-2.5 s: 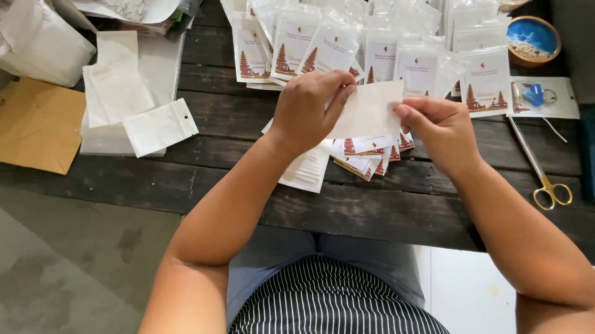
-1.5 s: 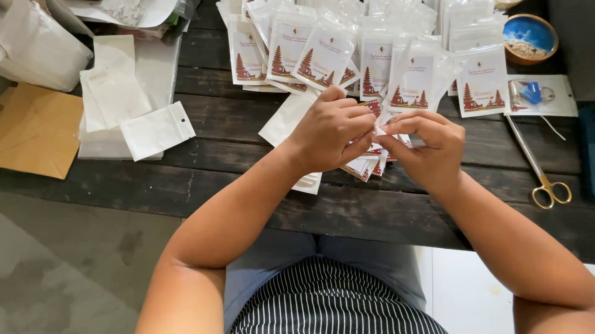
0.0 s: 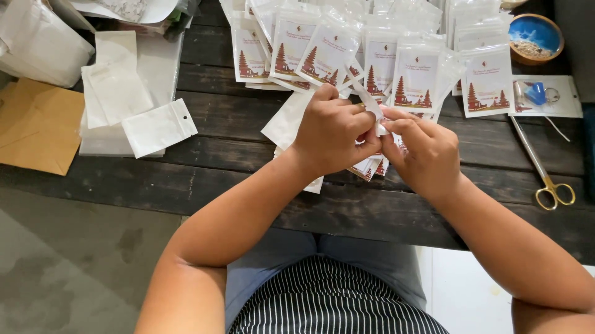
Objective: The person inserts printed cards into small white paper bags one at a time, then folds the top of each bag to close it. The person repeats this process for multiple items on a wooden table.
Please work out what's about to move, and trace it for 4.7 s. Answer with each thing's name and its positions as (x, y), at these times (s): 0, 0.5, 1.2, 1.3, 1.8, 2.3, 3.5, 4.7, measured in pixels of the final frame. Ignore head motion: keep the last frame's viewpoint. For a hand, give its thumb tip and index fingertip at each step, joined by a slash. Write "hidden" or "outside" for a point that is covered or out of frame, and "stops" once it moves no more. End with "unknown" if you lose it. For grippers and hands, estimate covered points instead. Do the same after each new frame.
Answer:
small white zip bag: (368, 104) (381, 117) (373, 119) (374, 119) (371, 123) (369, 128) (367, 135) (362, 133)
left hand: (370, 126)/(358, 137) (380, 142)/(405, 89) (385, 147)/(389, 83) (384, 148)/(388, 83) (385, 151)/(387, 89) (384, 151)/(385, 96) (377, 158)/(387, 109) (375, 117)/(387, 137)
right hand: (384, 126)/(384, 129) (396, 123)/(402, 123) (390, 121)/(398, 116) (390, 120)/(398, 113) (383, 129)/(386, 119) (389, 127)/(384, 118) (374, 150)/(375, 128) (416, 130)/(401, 114)

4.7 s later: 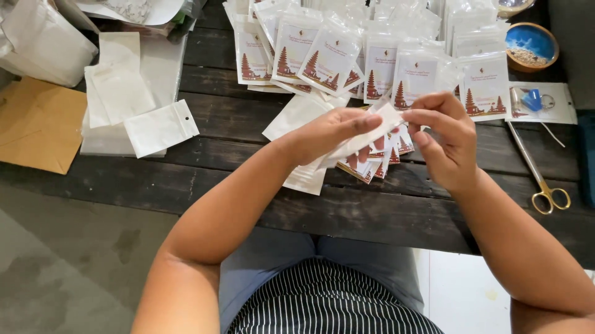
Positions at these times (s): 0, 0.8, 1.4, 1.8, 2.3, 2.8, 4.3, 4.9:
small white zip bag: (363, 135) (359, 104) (364, 118) (361, 112) (359, 101) (352, 98) (364, 108) (376, 131)
printed card with red temple design: (374, 144) (380, 141) (401, 118) (398, 117) (398, 100) (406, 90) (370, 108) (372, 132)
left hand: (376, 119)/(387, 139) (377, 130)/(363, 73) (383, 148)/(374, 109) (380, 136)/(371, 98) (380, 127)/(368, 85) (375, 123)/(363, 69) (371, 135)/(375, 78) (383, 148)/(395, 105)
right hand: (416, 133)/(401, 117) (383, 135)/(397, 123) (391, 115)/(397, 102) (378, 126)/(392, 108) (386, 121)/(401, 88) (404, 107)/(421, 79) (398, 115)/(402, 103) (394, 128)/(407, 102)

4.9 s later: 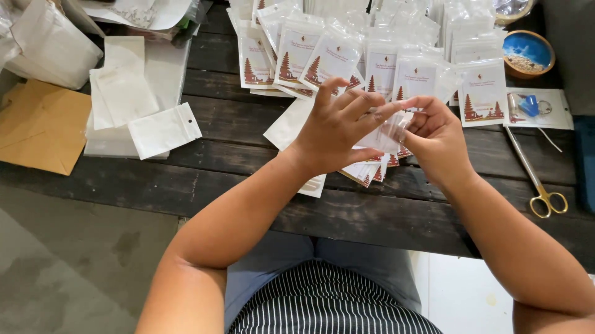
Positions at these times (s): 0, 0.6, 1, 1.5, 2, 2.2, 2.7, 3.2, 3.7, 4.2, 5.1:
small white zip bag: (377, 135) (381, 135) (387, 136) hidden (374, 109) (403, 79) (406, 86) (416, 82) stops
printed card with red temple design: (372, 135) (374, 138) (376, 139) hidden (365, 118) (398, 88) (404, 93) (415, 89) stops
small white zip bag: hidden hidden hidden hidden (289, 126) (289, 126) (289, 126) (321, 113) (327, 113) (338, 90) (372, 93)
left hand: (383, 152)/(395, 109) (384, 155)/(396, 112) (384, 159)/(396, 118) (388, 144)/(377, 72) (353, 116)/(363, 63) (349, 102)/(358, 60) (323, 76)/(326, 66) (337, 135)/(304, 106) (318, 107)/(313, 110) (317, 70)/(315, 89) (362, 109)/(356, 101)
right hand: (394, 132)/(406, 107) (390, 135)/(402, 112) (389, 134)/(413, 118) (412, 105)/(387, 110) (375, 132)/(378, 137) (411, 101)/(433, 79) (404, 101)/(412, 88) (403, 103)/(409, 91) (403, 105)/(409, 90) (405, 103)/(410, 91) (401, 114)/(409, 115)

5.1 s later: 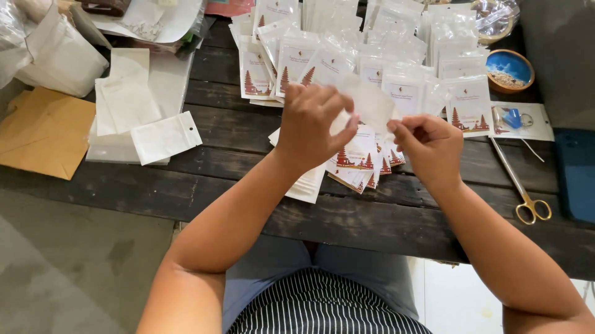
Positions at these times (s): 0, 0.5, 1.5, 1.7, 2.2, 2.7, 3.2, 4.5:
small white zip bag: (364, 104) (374, 135) (374, 125) (375, 125) (380, 138) (378, 133) (373, 129) (351, 110)
printed card with red temple design: (356, 148) (356, 148) (356, 148) (356, 148) (356, 148) (356, 148) (356, 148) (378, 135)
left hand: (356, 119)/(350, 112) (378, 149)/(358, 147) (363, 137)/(351, 149) (361, 136)/(349, 148) (377, 158)/(392, 110) (379, 147)/(392, 107) (371, 145)/(382, 104) (362, 126)/(359, 85)
right hand: (392, 125)/(400, 126) (373, 146)/(378, 145) (388, 135)/(389, 137) (388, 135)/(390, 137) (387, 136)/(399, 136) (394, 129)/(404, 132) (391, 128)/(385, 120) (383, 130)/(396, 122)

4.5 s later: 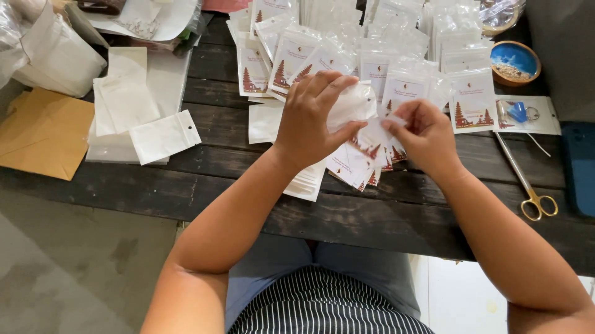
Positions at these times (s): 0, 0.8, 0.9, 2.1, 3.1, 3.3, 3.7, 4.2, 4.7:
small white zip bag: (349, 107) (358, 121) (358, 121) (351, 112) (359, 117) (361, 119) (361, 121) (363, 122) (377, 105)
printed card with red temple design: (376, 133) (389, 101) (390, 100) (381, 116) (365, 118) (365, 119) (360, 122) (358, 124) (371, 116)
left hand: (360, 122)/(357, 80) (371, 141)/(372, 103) (371, 142)/(373, 102) (358, 132)/(364, 89) (369, 139)/(374, 95) (372, 140)/(374, 95) (371, 141)/(374, 96) (377, 140)/(377, 98) (358, 111)/(359, 82)
right hand: (383, 126)/(396, 118) (371, 137)/(397, 99) (375, 131)/(392, 106) (390, 120)/(388, 108) (389, 123)/(390, 110) (395, 119)/(391, 109) (393, 120)/(376, 131) (386, 130)/(371, 134) (394, 116)/(427, 83)

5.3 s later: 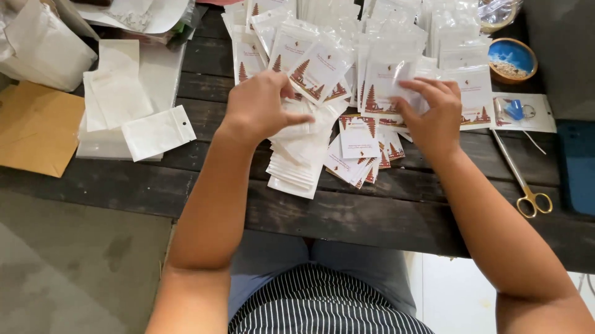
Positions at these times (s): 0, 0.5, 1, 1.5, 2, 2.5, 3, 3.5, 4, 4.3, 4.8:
small white zip bag: (302, 116) (313, 117) (321, 85) (364, 116) (375, 121) (374, 126) (365, 122) (373, 125) (374, 117) (373, 116) (374, 126)
left hand: (310, 121)/(291, 104) (306, 109)/(304, 110) (310, 69)/(317, 74) (362, 105)/(355, 88) (379, 130)/(371, 124) (373, 127)/(369, 133) (363, 128)/(351, 141) (365, 134)/(356, 146) (385, 144)/(382, 79) (380, 136)/(385, 84) (374, 139)/(386, 99)
right hand: (394, 100)/(401, 81) (388, 104)/(400, 84) (392, 99)/(393, 87) (388, 119)/(394, 121) (374, 127)/(380, 125) (373, 135)/(380, 133) (378, 120)/(384, 121) (393, 119)/(395, 123) (395, 113)/(405, 109) (391, 113)/(393, 109) (377, 134)/(401, 140)

